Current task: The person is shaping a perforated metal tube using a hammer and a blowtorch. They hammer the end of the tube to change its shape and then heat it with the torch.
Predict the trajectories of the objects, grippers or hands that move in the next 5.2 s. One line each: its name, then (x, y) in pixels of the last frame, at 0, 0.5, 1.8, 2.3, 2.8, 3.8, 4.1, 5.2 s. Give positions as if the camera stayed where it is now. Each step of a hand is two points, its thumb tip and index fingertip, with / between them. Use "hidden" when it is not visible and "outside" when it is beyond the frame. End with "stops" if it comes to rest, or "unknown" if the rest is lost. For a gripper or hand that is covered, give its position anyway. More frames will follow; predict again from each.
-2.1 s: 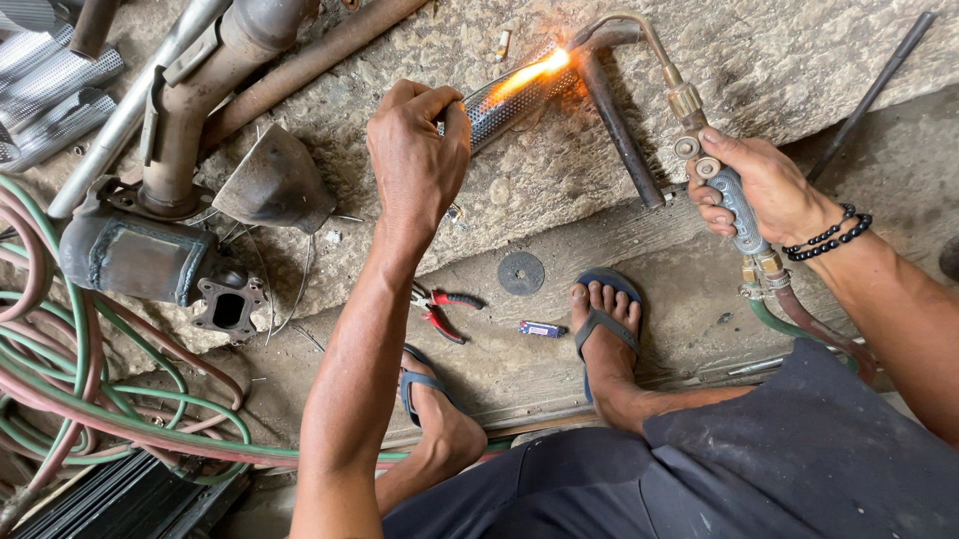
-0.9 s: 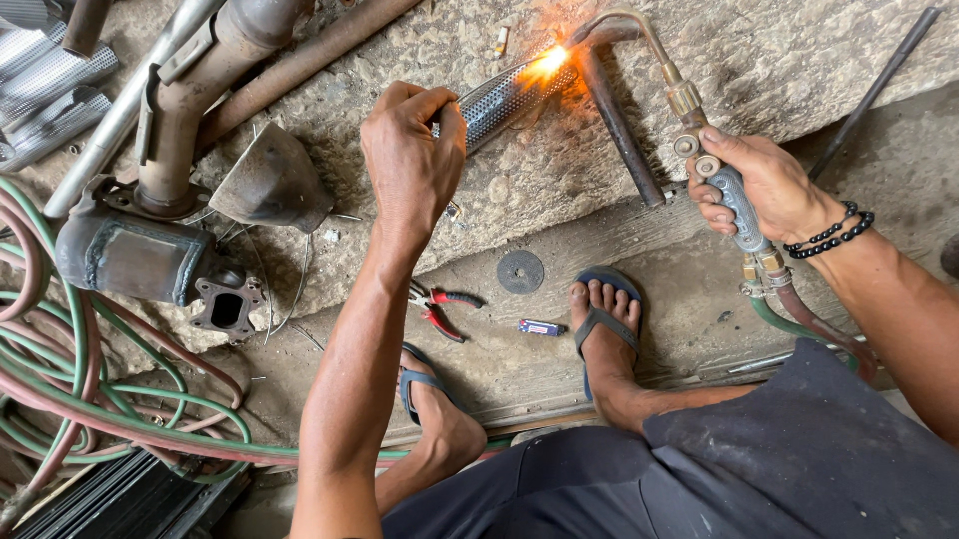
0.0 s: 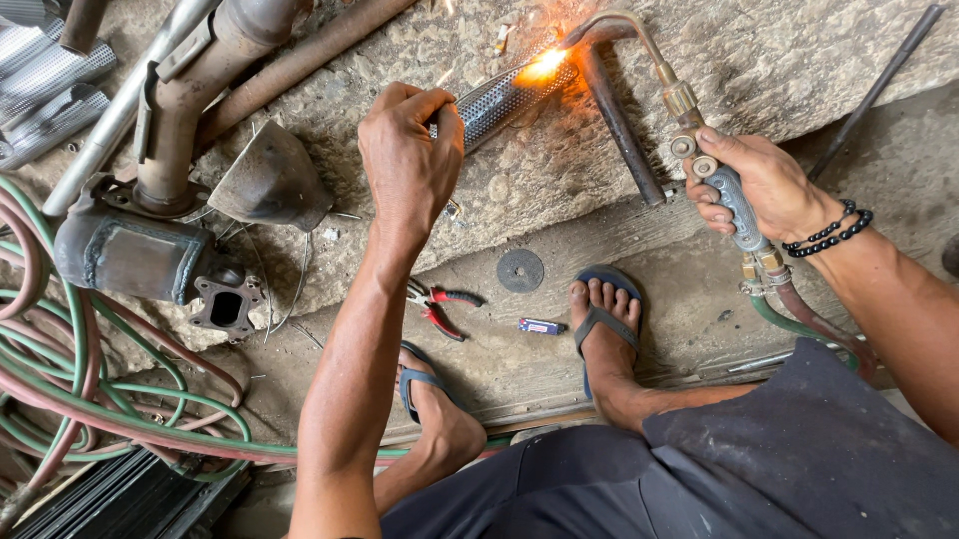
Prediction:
brass gas blowtorch: (698, 150) (698, 150) (696, 150) (691, 149) (690, 150) (685, 151) stops
short filler wire: (490, 82) (491, 83) (483, 87) (483, 85) (483, 87) (478, 93) stops
left hand: (447, 113)/(456, 112) (446, 114)/(460, 116) (437, 118)/(452, 121) (440, 117)/(453, 116) (440, 119)/(454, 117) (437, 122)/(450, 122) (435, 124)/(449, 123) (433, 129)/(445, 129)
right hand: (703, 140)/(693, 185) (701, 141)/(691, 185) (700, 138)/(691, 183) (692, 137)/(689, 188) (691, 139)/(690, 188) (687, 141)/(685, 189) stops

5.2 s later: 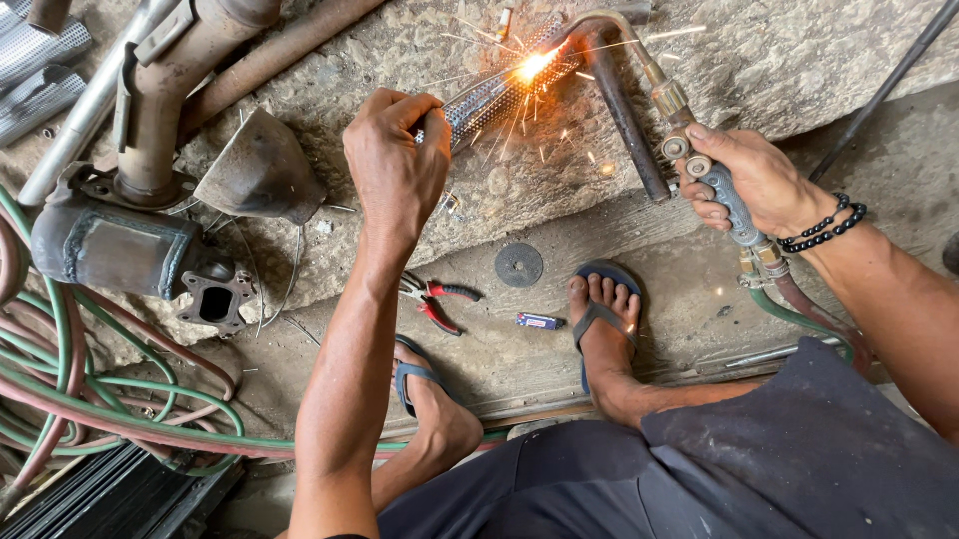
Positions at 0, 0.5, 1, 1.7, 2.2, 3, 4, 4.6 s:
brass gas blowtorch: (691, 148) (686, 152) (682, 153) (679, 153) (677, 153) (670, 156) stops
short filler wire: (478, 85) (472, 92) (472, 91) (469, 93) (465, 97) (461, 99) stops
left hand: (434, 119)/(447, 118) (428, 124)/(444, 125) (429, 125)/(444, 124) (426, 127)/(441, 125) (421, 131)/(437, 128) stops
right hand: (693, 136)/(687, 188) (687, 139)/(684, 190) (683, 139)/(680, 189) (680, 139)/(676, 189) (678, 141)/(673, 189) (671, 144)/(668, 191) (667, 147)/(665, 190) (664, 151)/(657, 187)

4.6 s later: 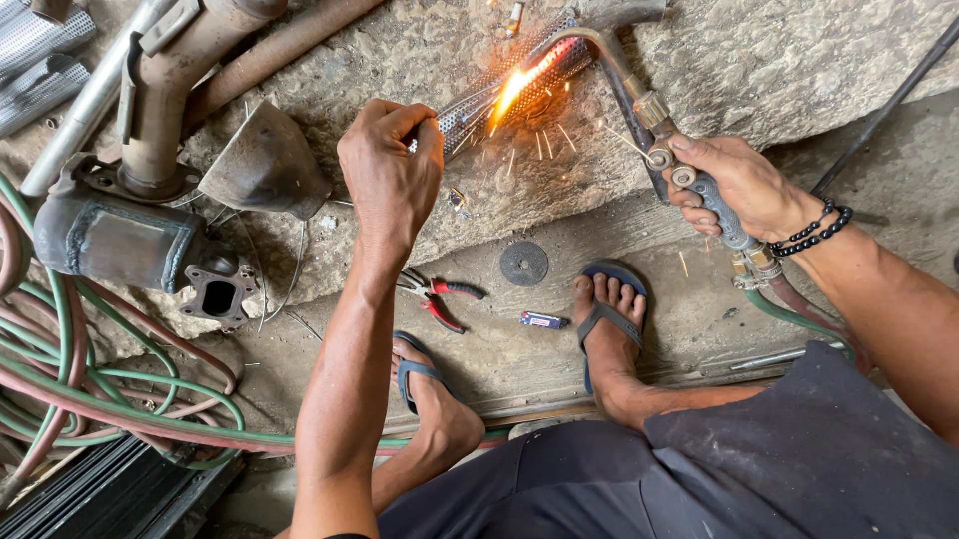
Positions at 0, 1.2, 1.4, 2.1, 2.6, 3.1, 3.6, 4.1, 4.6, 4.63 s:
brass gas blowtorch: (677, 159) (675, 161) (672, 162) (849, 48) (871, 17) (862, 28) (861, 52) stops
perforated metal tube: (503, 88) (503, 88) (503, 88) (503, 88) (503, 88) (503, 88) (503, 88) (485, 112) (475, 150) (475, 150)
metal hammer: (628, 105) (628, 105) (628, 105) (628, 105) (628, 105) (628, 105) (632, 124) (642, 189) (618, 264) (618, 264)
red-handled pliers: (437, 295) (437, 295) (437, 295) (437, 295) (437, 295) (438, 293) (452, 326) (497, 317) (559, 275) (561, 275)
short filler wire: (466, 99) (467, 101) (467, 101) (422, 238) (377, 245) (378, 235) stops
left hand: (425, 131)/(441, 128) (428, 130)/(442, 128) (428, 132)/(443, 129) (387, 282)/(388, 271) (344, 299)/(348, 313) (452, 338)/(446, 346) (459, 369)/(460, 363) (499, 388)/(501, 378) (561, 336)/(566, 318) (563, 335)/(567, 318)
right hand: (676, 150)/(667, 187) (676, 149)/(673, 196) (674, 150)/(673, 195) (854, 7)/(814, 85) (825, 48)/(874, 16) (796, 133)/(808, 117) (622, 200)/(642, 185) (625, 279)/(643, 252) (603, 334)/(614, 318) (602, 334)/(613, 319)

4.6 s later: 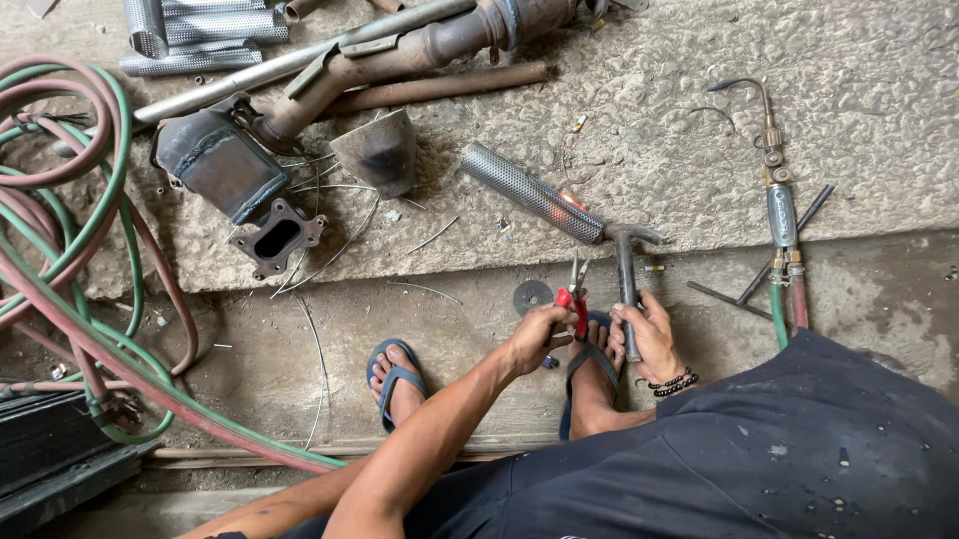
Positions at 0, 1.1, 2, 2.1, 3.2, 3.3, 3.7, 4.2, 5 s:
perforated metal tube: (532, 193) (527, 194) (541, 186) (542, 184) (544, 184) (544, 185) (532, 176) (563, 205) (560, 204)
metal hammer: (626, 280) (667, 282) (654, 255) (643, 239) (581, 206) (579, 206) (597, 200) (681, 206) (661, 207)
red-handled pliers: (572, 298) (588, 277) (468, 266) (468, 264) (490, 283) (493, 280) (474, 261) (467, 259) (468, 255)
left hand: (575, 329)/(578, 321) (604, 291)/(601, 290) (479, 273)/(467, 303) (479, 271)/(468, 300) (505, 305)/(497, 310) (508, 300)/(500, 304) (492, 286)/(487, 294) (484, 273)/(473, 272) (487, 273)/(475, 278)
right hand: (615, 315)/(623, 308) (652, 323)/(665, 318) (648, 306)/(665, 294) (642, 295)/(661, 281) (595, 251)/(608, 239) (594, 250)/(606, 239) (604, 251)/(614, 242) (677, 253)/(687, 271) (656, 246)/(669, 267)

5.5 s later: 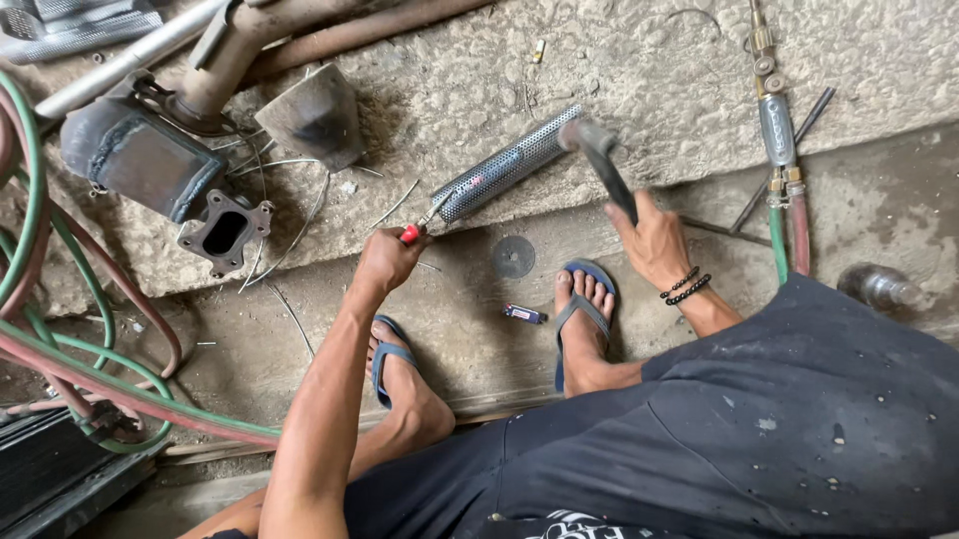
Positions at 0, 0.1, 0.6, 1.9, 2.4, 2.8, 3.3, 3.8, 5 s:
metal hammer: (608, 171) (618, 174) (642, 146) (614, 133) (673, 130) (673, 112) (640, 134) (666, 147) (642, 138)
right hand: (622, 216)/(637, 232) (623, 212)/(642, 231) (636, 200)/(654, 222) (610, 173)/(634, 191) (657, 177)/(669, 199) (657, 168)/(675, 194) (639, 180)/(667, 192) (664, 187)/(679, 217) (642, 168)/(665, 194)

